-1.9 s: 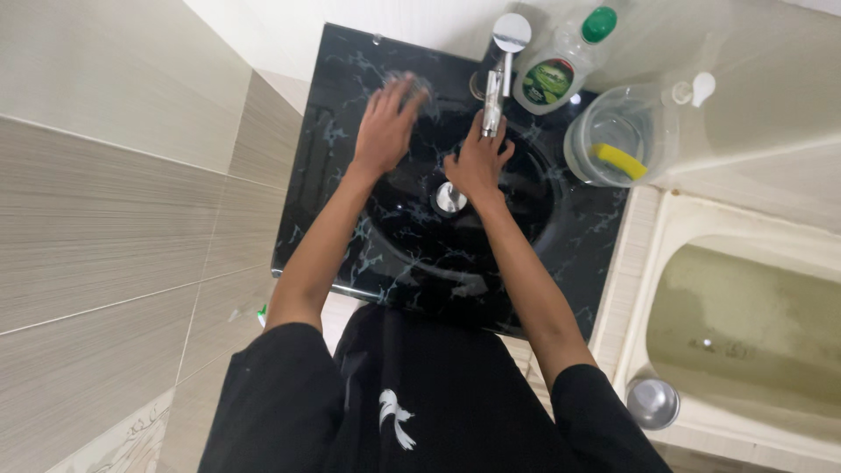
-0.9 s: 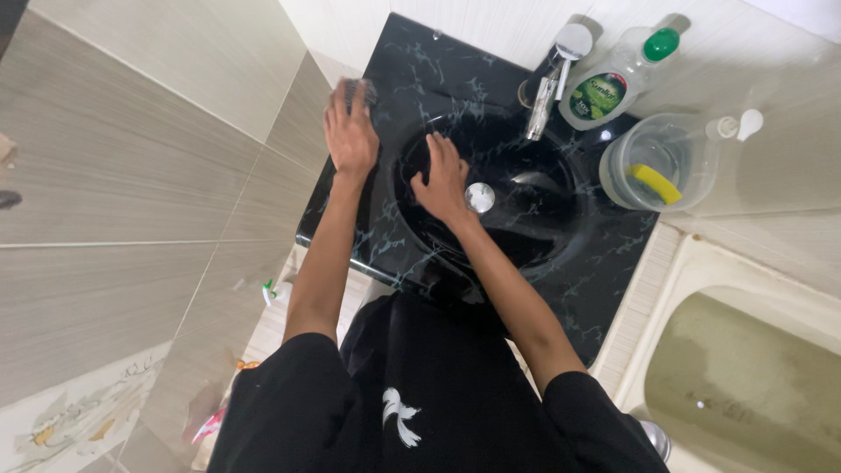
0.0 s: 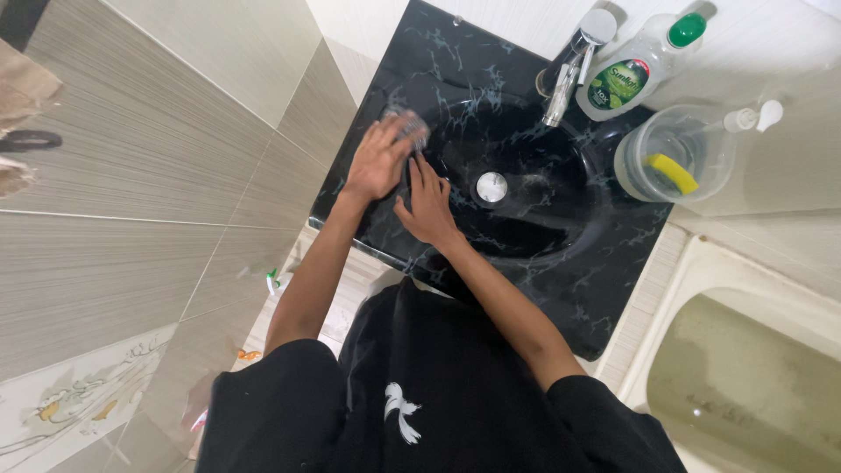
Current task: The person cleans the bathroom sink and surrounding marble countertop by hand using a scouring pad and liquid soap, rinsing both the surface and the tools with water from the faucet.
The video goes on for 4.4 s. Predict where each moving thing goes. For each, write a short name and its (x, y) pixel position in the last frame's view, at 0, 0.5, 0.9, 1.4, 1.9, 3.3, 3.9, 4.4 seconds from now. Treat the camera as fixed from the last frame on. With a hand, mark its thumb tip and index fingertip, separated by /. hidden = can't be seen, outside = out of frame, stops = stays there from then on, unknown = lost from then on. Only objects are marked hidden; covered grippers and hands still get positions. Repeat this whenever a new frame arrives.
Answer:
steel wool scouring pad: (406, 127) (367, 136) (351, 142) (365, 167) (406, 204) (329, 192) (412, 231) (342, 230)
left hand: (404, 151)/(419, 130) (379, 152)/(372, 125) (364, 150)/(350, 126) (381, 185)/(373, 157) (407, 224)/(421, 207) (349, 200)/(342, 179) (411, 249)/(421, 228) (357, 246)/(359, 226)
right hand: (398, 202)/(413, 159) (402, 214)/(421, 180) (413, 239)/(433, 215) (418, 243)/(435, 224) (419, 246)/(436, 227) (429, 247)/(434, 227) (413, 245)/(434, 221) (413, 244)/(431, 227)

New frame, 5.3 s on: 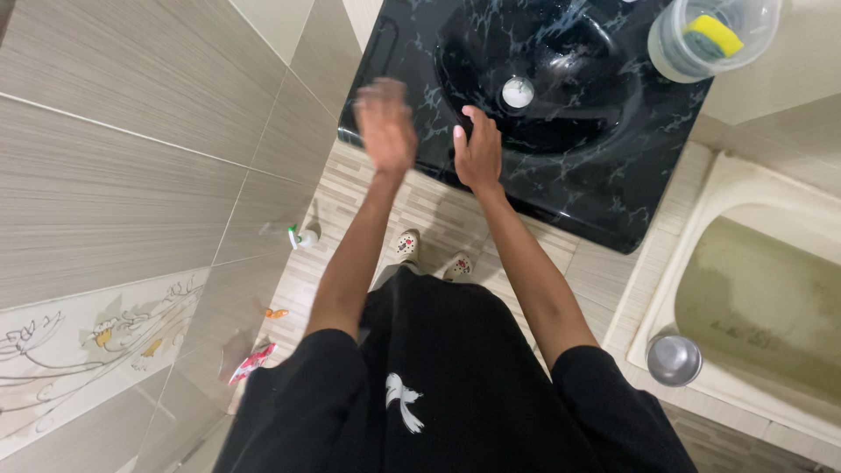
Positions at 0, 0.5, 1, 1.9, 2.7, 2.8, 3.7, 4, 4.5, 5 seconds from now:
steel wool scouring pad: (382, 96) (451, 135) (449, 126) (391, 104) (463, 115) (495, 145) (502, 146) (480, 142) (458, 123) (467, 127)
left hand: (410, 111)/(399, 85) (451, 163)/(466, 144) (445, 148)/(459, 127) (413, 126)/(418, 100) (472, 136)/(480, 117) (490, 171)/(505, 145) (453, 133)/(463, 104) (462, 128)/(471, 107) (452, 130)/(465, 104) (445, 125)/(453, 99)
right hand: (456, 129)/(465, 109) (482, 137)/(492, 124) (487, 140)/(497, 130) (497, 145)/(500, 141) (486, 178)/(501, 164) (486, 174)/(506, 156) (486, 155)/(500, 131) (465, 152)/(476, 132) (446, 128)/(462, 110) (443, 129)/(469, 114)

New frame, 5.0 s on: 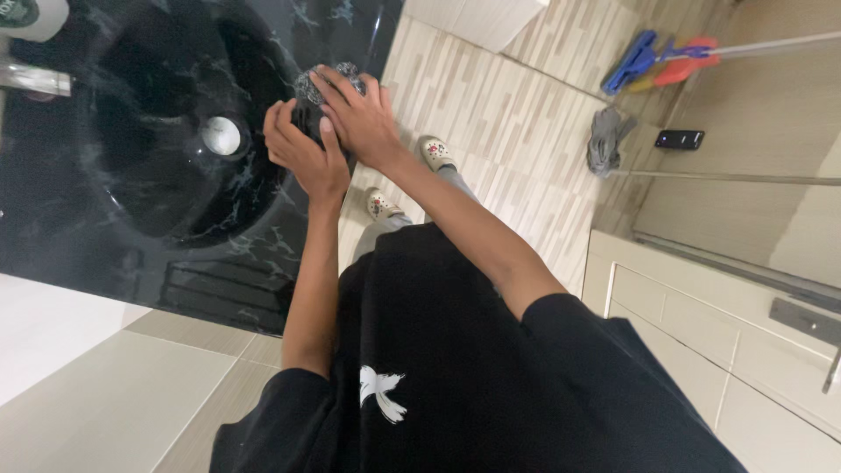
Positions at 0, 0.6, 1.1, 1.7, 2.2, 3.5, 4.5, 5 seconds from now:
steel wool scouring pad: (328, 87) (323, 103) (323, 104) (317, 89) (315, 73) (343, 100) outside outside
left hand: (324, 120)/(292, 101) (324, 125)/(292, 109) (323, 122)/(292, 105) (324, 124)/(292, 108) (321, 123)/(287, 109) (334, 119)/(295, 102) (362, 74)/(320, 65) (395, 23)/(357, 12)
right hand: (328, 119)/(312, 81) (322, 131)/(304, 98) (312, 128)/(290, 104) (319, 113)/(298, 83) (317, 110)/(291, 79) (345, 117)/(322, 93) (409, 28)/outside outside

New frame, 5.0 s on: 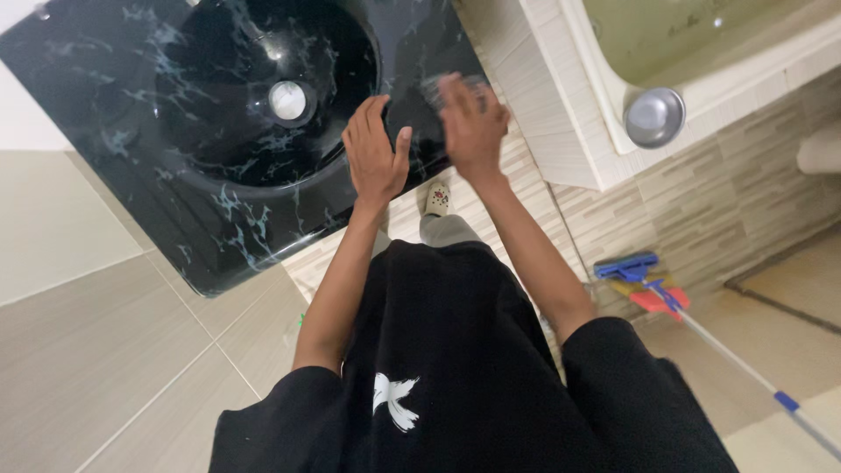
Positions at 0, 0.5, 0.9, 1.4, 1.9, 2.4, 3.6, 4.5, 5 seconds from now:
steel wool scouring pad: (453, 92) (440, 115) (460, 85) (430, 107) (477, 73) (435, 101) (457, 54) (403, 102) (446, 54)
left hand: (407, 128)/(383, 98) (407, 126)/(381, 94) (406, 123)/(385, 94) (404, 126)/(395, 103) (398, 124)/(390, 99) (398, 126)/(390, 98) (380, 128)/(360, 102) (384, 123)/(365, 100) (386, 121)/(368, 99)
right hand: (443, 115)/(441, 83) (436, 126)/(427, 97) (446, 111)/(441, 84) (431, 118)/(422, 90) (461, 96)/(463, 66) (433, 118)/(426, 89) (437, 81)/(433, 48) (407, 120)/(389, 95) (439, 73)/(432, 43)

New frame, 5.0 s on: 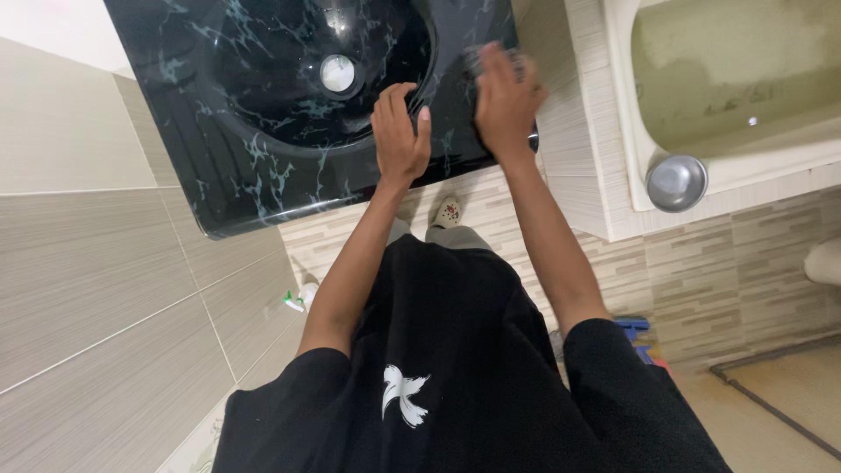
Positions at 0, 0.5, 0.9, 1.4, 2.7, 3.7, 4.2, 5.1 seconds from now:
steel wool scouring pad: (494, 63) (520, 90) (496, 94) (506, 84) (470, 90) (514, 10) (471, 25) (499, 16)
left hand: (424, 109)/(412, 85) (430, 108)/(416, 85) (429, 110)/(415, 86) (430, 115)/(418, 93) (445, 116)/(429, 90) (447, 84)/(419, 62) (445, 79)/(417, 60) (456, 78)/(427, 63)
right hand: (483, 79)/(483, 50) (502, 107)/(509, 74) (485, 114)/(490, 81) (487, 105)/(491, 73) (473, 108)/(473, 78) (495, 43)/(491, 5) (476, 47)/(463, 15) (484, 42)/(487, 6)

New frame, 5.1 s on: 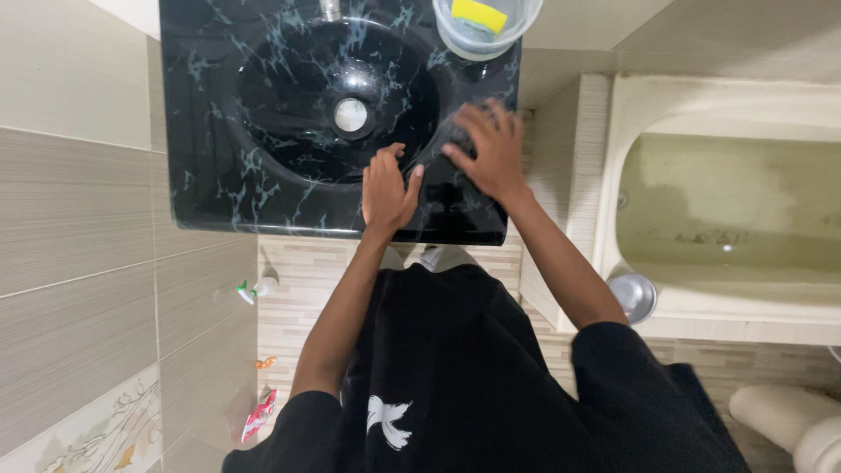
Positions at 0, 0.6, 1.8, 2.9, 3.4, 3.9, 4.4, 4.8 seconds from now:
steel wool scouring pad: (470, 129) (478, 113) (500, 93) (461, 114) (486, 91) (536, 34) (529, 33) (461, 56)
clear plastic water dipper with yellow sponge: (484, 18) (484, 18) (484, 18) (484, 18) (484, 18) outside (466, 10) (389, 34)
left hand: (420, 167)/(401, 146) (422, 165)/(404, 147) (424, 166)/(406, 149) (422, 161)/(405, 144) (423, 136)/(405, 124) outside (432, 26)/(420, 23) (354, 65)/(344, 58)
right hand: (453, 144)/(463, 117) (460, 127)/(466, 120) (473, 106)/(479, 99) (440, 122)/(443, 110) (474, 93)/(478, 89) (531, 5)/(545, 7) (502, 36)/(515, 25) (430, 61)/(442, 39)

